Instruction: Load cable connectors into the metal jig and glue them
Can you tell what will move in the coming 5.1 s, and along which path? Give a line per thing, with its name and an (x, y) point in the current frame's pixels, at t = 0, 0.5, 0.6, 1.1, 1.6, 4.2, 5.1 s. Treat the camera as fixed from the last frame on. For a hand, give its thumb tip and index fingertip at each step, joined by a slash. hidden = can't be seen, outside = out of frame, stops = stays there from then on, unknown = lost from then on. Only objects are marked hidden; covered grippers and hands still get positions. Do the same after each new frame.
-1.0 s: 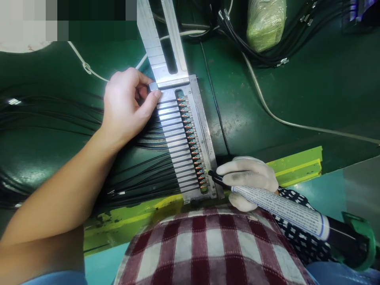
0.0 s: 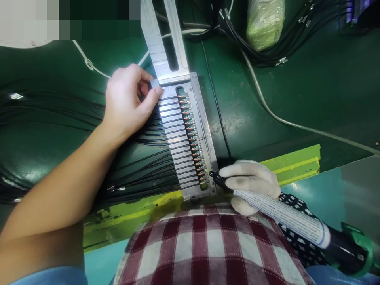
glue syringe with white label and green cap: (287, 215) (282, 213) (282, 213) (285, 215) (284, 214) (284, 219) (285, 227)
right hand: (231, 191)/(228, 188) (227, 187)/(225, 186) (227, 188)/(226, 186) (228, 194)/(226, 189) (229, 189)/(225, 187) (230, 192)/(226, 191) (231, 199)/(228, 197)

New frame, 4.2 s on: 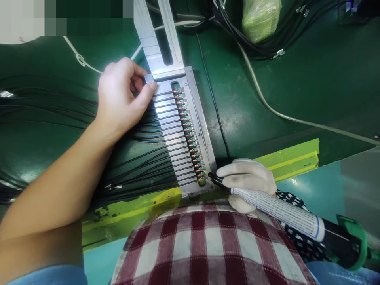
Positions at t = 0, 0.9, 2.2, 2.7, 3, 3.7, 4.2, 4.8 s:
glue syringe with white label and green cap: (283, 212) (283, 221) (284, 218) (284, 217) (283, 220) (282, 229) (282, 229) (284, 232)
right hand: (228, 188)/(224, 186) (229, 194)/(226, 192) (228, 192)/(227, 190) (229, 192)/(227, 189) (227, 195)/(225, 192) (228, 203)/(227, 200) (226, 203)/(226, 199) (229, 205)/(228, 201)

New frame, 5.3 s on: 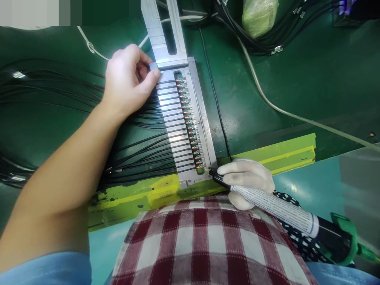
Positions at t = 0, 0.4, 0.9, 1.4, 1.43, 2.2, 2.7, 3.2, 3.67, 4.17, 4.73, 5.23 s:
glue syringe with white label and green cap: (279, 209) (278, 205) (282, 208) (279, 207) (279, 207) (271, 202) (357, 91) outside (343, 86) (280, 85) (295, 83) outside
tape-wrapped tan syringe sleeve: (260, 14) (260, 14) (260, 14) (260, 14) (260, 14) (260, 14) (260, 14) outside (212, 119) (205, 133) (233, 148) (282, 53)
hinged slotted metal jig: (188, 123) (187, 122) (188, 122) (187, 123) (187, 123) (186, 129) (193, 146) stops
left hand: (162, 77)/(151, 69) (164, 76)/(151, 69) (163, 77)/(152, 69) (160, 78)/(152, 69) (160, 78)/(152, 69) (159, 74)/(151, 70) (251, 32)/(239, 17) (239, 52)/outside (161, 146)/(196, 136) (173, 163)/(191, 138) (197, 186)/(205, 136) (165, 131)/(167, 108)
right hand: (226, 187)/(225, 182) (226, 182)/(224, 177) (228, 183)/(226, 182) (226, 188)/(225, 182) (225, 188)/(225, 182) (228, 188)/(227, 185) outside outside unknown

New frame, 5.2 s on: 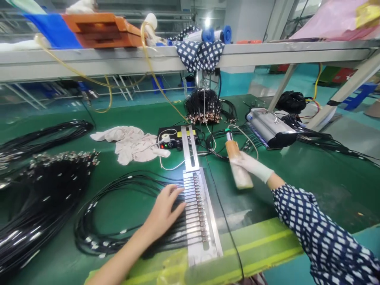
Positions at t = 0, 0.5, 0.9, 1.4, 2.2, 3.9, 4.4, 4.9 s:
hinged slotted metal jig: (201, 215) (190, 202) (177, 199) (199, 208) (200, 212) (349, 177) (319, 165) (319, 165)
looped bundle of black cables: (125, 214) (125, 214) (125, 214) (125, 214) (125, 214) (297, 196) (282, 180) (282, 180)
left hand: (184, 204)/(187, 191) (177, 203)/(180, 193) (177, 202)/(179, 192) (178, 203)/(180, 192) outside/(188, 251) (276, 200)/(267, 207) (233, 192)/(226, 193) (230, 188)/(227, 192)
right hand: (229, 160)/(231, 157) (181, 132)/(182, 126) (180, 114)/(181, 114) (207, 272)/(203, 261) (219, 233)/(214, 221) outside/(374, 192) (331, 147)/(338, 153) (274, 111)/(276, 111)

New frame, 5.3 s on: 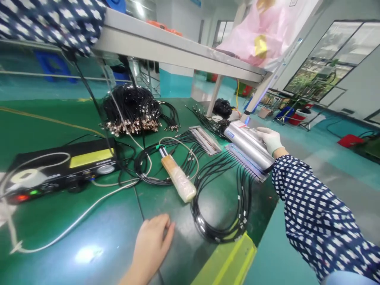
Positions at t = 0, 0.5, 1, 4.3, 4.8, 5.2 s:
silver UV curing lamp: (249, 144) (252, 154) (250, 154) (234, 146) stops
hinged slotted metal jig: (205, 140) (205, 140) (205, 140) (117, 274) outside (137, 275)
right hand: (254, 132)/(256, 129) (257, 142)/(258, 140) (255, 143)/(260, 138) outside (10, 122)/(47, 123) (73, 149)/(80, 140)

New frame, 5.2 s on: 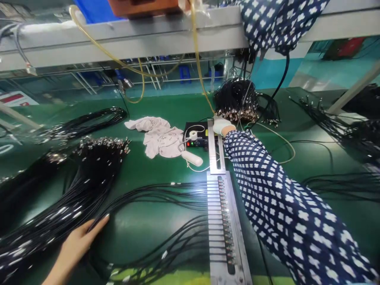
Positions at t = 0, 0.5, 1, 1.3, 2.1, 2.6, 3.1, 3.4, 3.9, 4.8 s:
hinged slotted metal jig: (226, 227) (224, 226) (225, 226) (224, 225) (223, 224) (222, 225) (221, 220) (221, 221) (222, 223) (221, 224)
looped bundle of black cables: hidden (152, 228) (150, 234) (145, 245) (146, 239) (141, 243) (146, 240) (146, 221) (147, 222) (139, 201)
right hand: (209, 126)/(212, 121) (231, 196)/(227, 180) (235, 202)/(229, 188) (235, 202)/(229, 188) (234, 202)/(230, 186) (232, 203)/(228, 189) stops

